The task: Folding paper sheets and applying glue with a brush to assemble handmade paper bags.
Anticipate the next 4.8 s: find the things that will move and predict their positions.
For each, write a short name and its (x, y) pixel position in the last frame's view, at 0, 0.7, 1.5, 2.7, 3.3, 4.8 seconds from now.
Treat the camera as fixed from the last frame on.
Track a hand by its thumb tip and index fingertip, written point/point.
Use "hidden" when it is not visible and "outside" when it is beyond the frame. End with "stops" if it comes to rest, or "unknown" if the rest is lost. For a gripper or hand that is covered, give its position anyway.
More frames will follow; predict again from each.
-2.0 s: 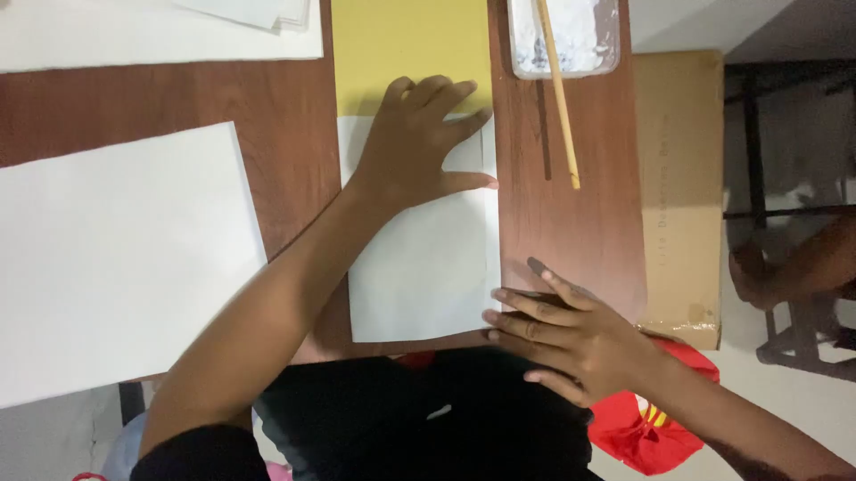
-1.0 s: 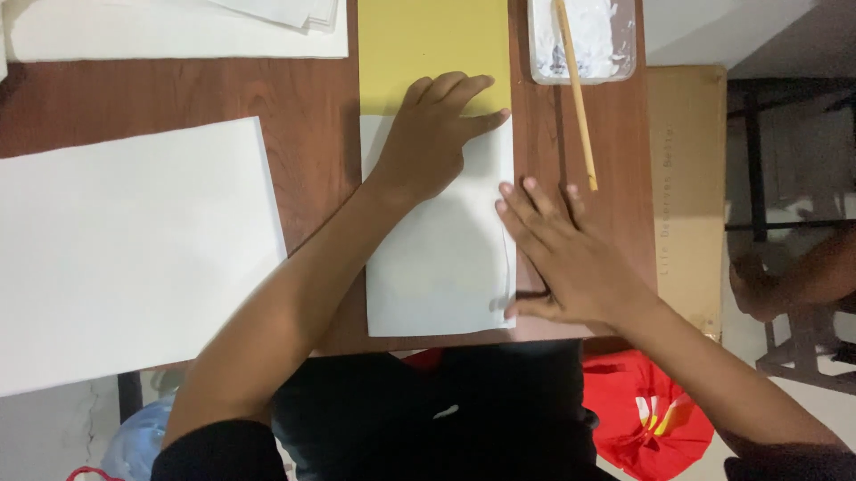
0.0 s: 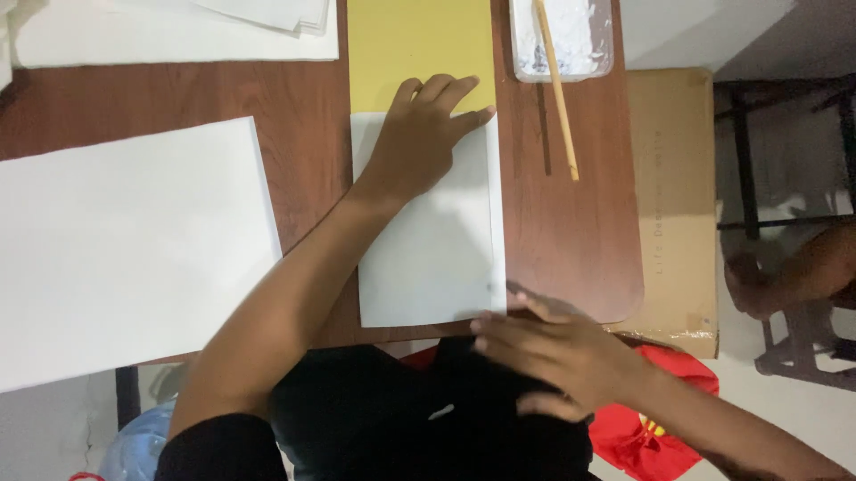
loose white paper sheet: (127, 251) (127, 251) (127, 251) (127, 251) (127, 251) (202, 403)
left hand: (422, 124)/(486, 115) outside outside (372, 225)/(364, 127) (370, 222)/(364, 126) (293, 136)/(347, 123)
right hand: (512, 408)/(478, 346) (464, 231)/(451, 195) (398, 151)/(396, 152) (390, 234)/(366, 198) (392, 319)/(376, 285) (275, 407)/(288, 395)

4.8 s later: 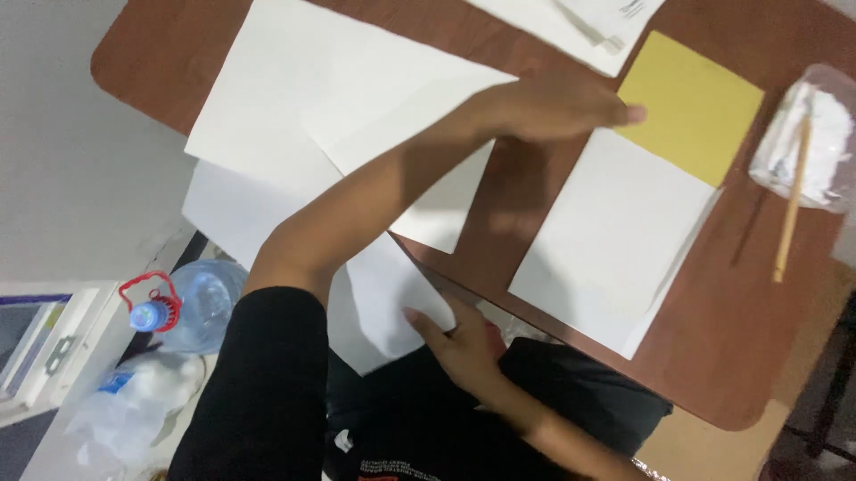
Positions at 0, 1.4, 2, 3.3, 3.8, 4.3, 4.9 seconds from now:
wooden glue brush: (797, 184) (797, 184) (797, 184) (797, 184) (797, 184) (797, 184) (843, 158)
loose white paper sheet: (341, 274) (485, 207) (515, 150) stops
left hand: (646, 110)/(635, 127) (531, 230)/(544, 194) (656, 249)/(690, 190) (667, 218)/(719, 193) (651, 226)/(651, 208) (645, 226)/(657, 210) (645, 224)/(665, 206)
right hand: (410, 311)/(414, 310) (714, 354)/(713, 330) (688, 271)/(702, 223) (621, 401)/(625, 349) (655, 307)/(659, 269) (694, 298)/(690, 282) outside

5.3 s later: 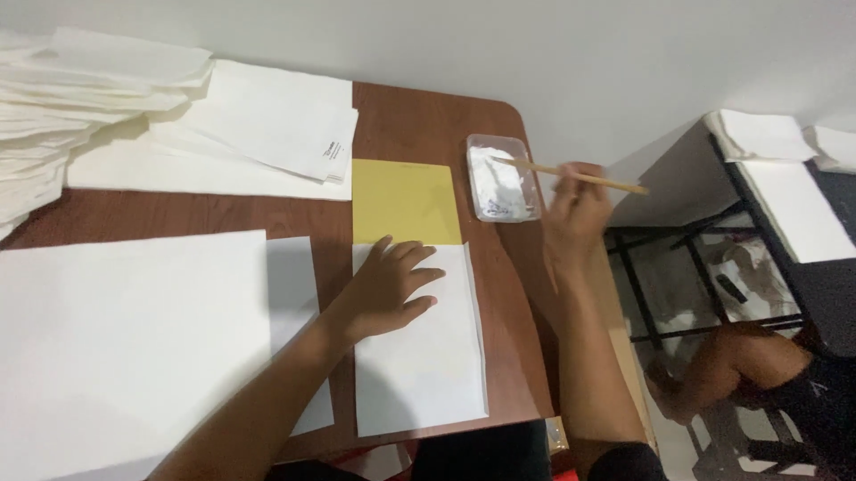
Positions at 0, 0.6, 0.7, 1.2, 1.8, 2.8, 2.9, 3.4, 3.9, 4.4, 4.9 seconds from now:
wooden glue brush: (570, 175) (587, 194) (586, 194) (587, 195) (607, 200) (608, 280) (584, 305) (553, 305) (571, 322) (596, 264) (557, 219)
left hand: (432, 301)/(438, 276) (435, 300)/(439, 273) (436, 300)/(439, 273) (434, 301)/(435, 278) (437, 300)/(437, 275) (437, 334)/(441, 274) (439, 335)/(441, 270) (442, 331)/(438, 265) (442, 340)/(441, 268) (444, 346)/(442, 269) (446, 348)/(442, 270)
right hand: (577, 170)/(562, 174) (600, 179)/(581, 191) (609, 180)/(587, 191) (607, 181)/(588, 190) (648, 197)/(618, 198) (620, 271)/(608, 276) (584, 297)/(583, 299) (549, 293)/(540, 290) (563, 311)/(552, 316) (594, 251)/(574, 270) (551, 207)/(544, 220)

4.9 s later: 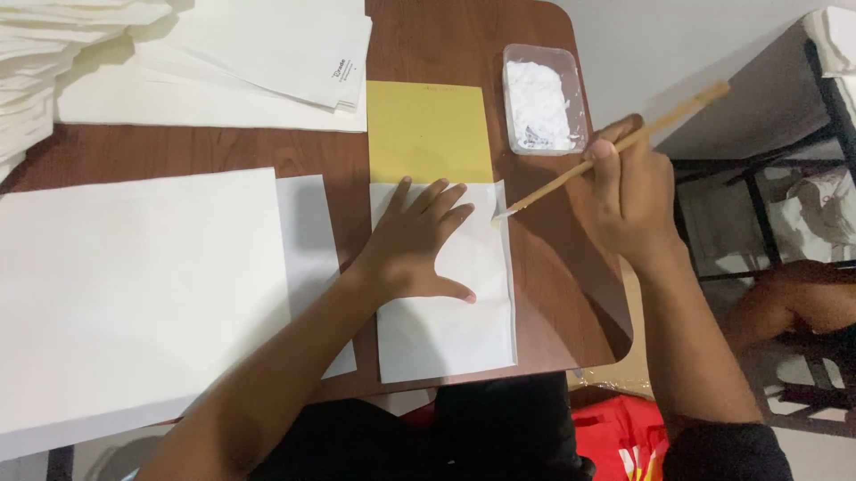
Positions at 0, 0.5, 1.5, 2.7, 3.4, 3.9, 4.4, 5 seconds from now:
wooden glue brush: (609, 152) (620, 211) (614, 254) (635, 287) (643, 131) (661, 143) (660, 140) (668, 281)
left hand: (471, 300)/(468, 213) (471, 301)/(471, 213) (470, 300)/(474, 213) (476, 317)/(471, 211) stops
right hand: (608, 137)/(596, 154) (613, 191)/(600, 212) (584, 237)/(583, 263) (608, 267)/(597, 297) (658, 120)/(632, 134) (702, 143)/(673, 143) (701, 140)/(678, 150) (724, 271)/(723, 305)

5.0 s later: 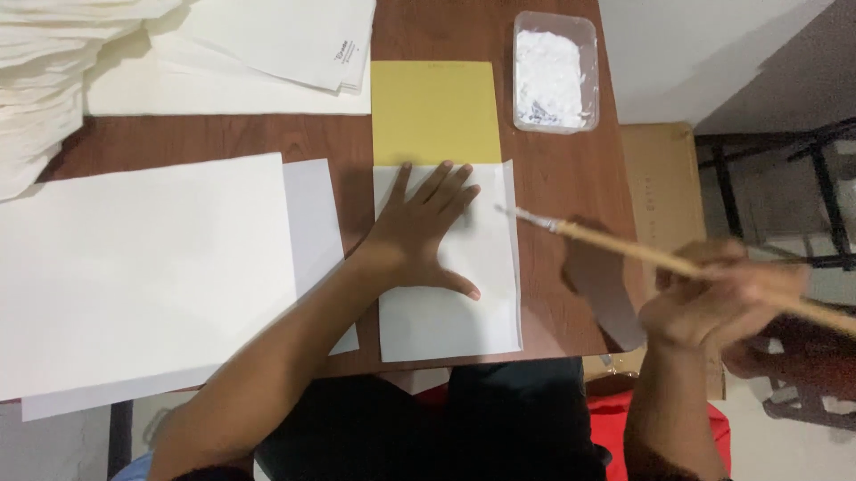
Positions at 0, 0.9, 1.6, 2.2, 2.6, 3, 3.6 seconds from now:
wooden glue brush: (682, 267) (663, 317) (620, 306) (618, 306) (672, 343) (630, 211) (634, 412)
right hand: (749, 257)/(739, 295) (656, 318)/(627, 311) (609, 300)/(600, 308) (613, 300)/(598, 299) (670, 330)/(637, 336) (634, 202)/(607, 222) (646, 416)/(639, 418)

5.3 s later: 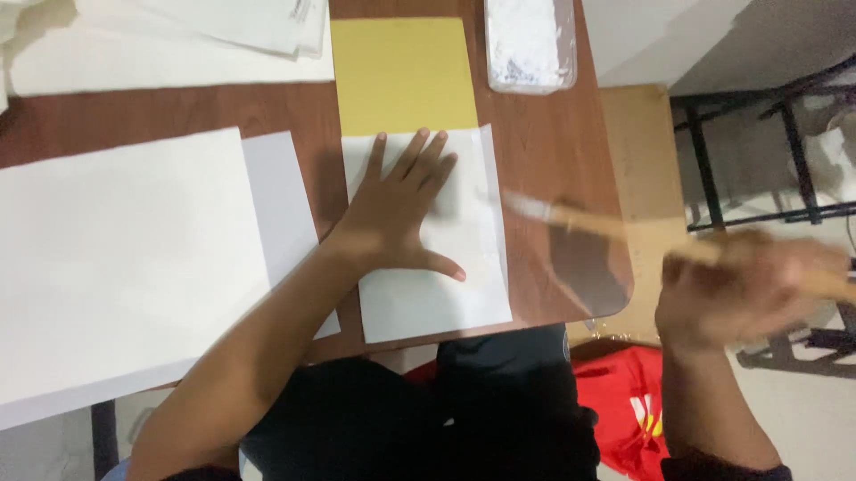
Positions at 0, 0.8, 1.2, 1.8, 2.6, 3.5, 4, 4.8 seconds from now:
wooden glue brush: (682, 246) (545, 84) (543, 96) stops
left hand: (463, 282)/(450, 154) (460, 248)/(451, 162) (457, 246)/(449, 165) (445, 212)/(449, 166) (444, 212)/(449, 166) (442, 213)/(447, 162) (464, 258)/(453, 165) (475, 263)/(489, 210)
right hand: (764, 249)/(781, 254) (559, 119)/(557, 83) (553, 240)/(547, 227) (498, 225)/(475, 180) (486, 204)/(470, 193) (504, 292)/(501, 267) (508, 313)/(518, 304) (496, 321)/(501, 324)

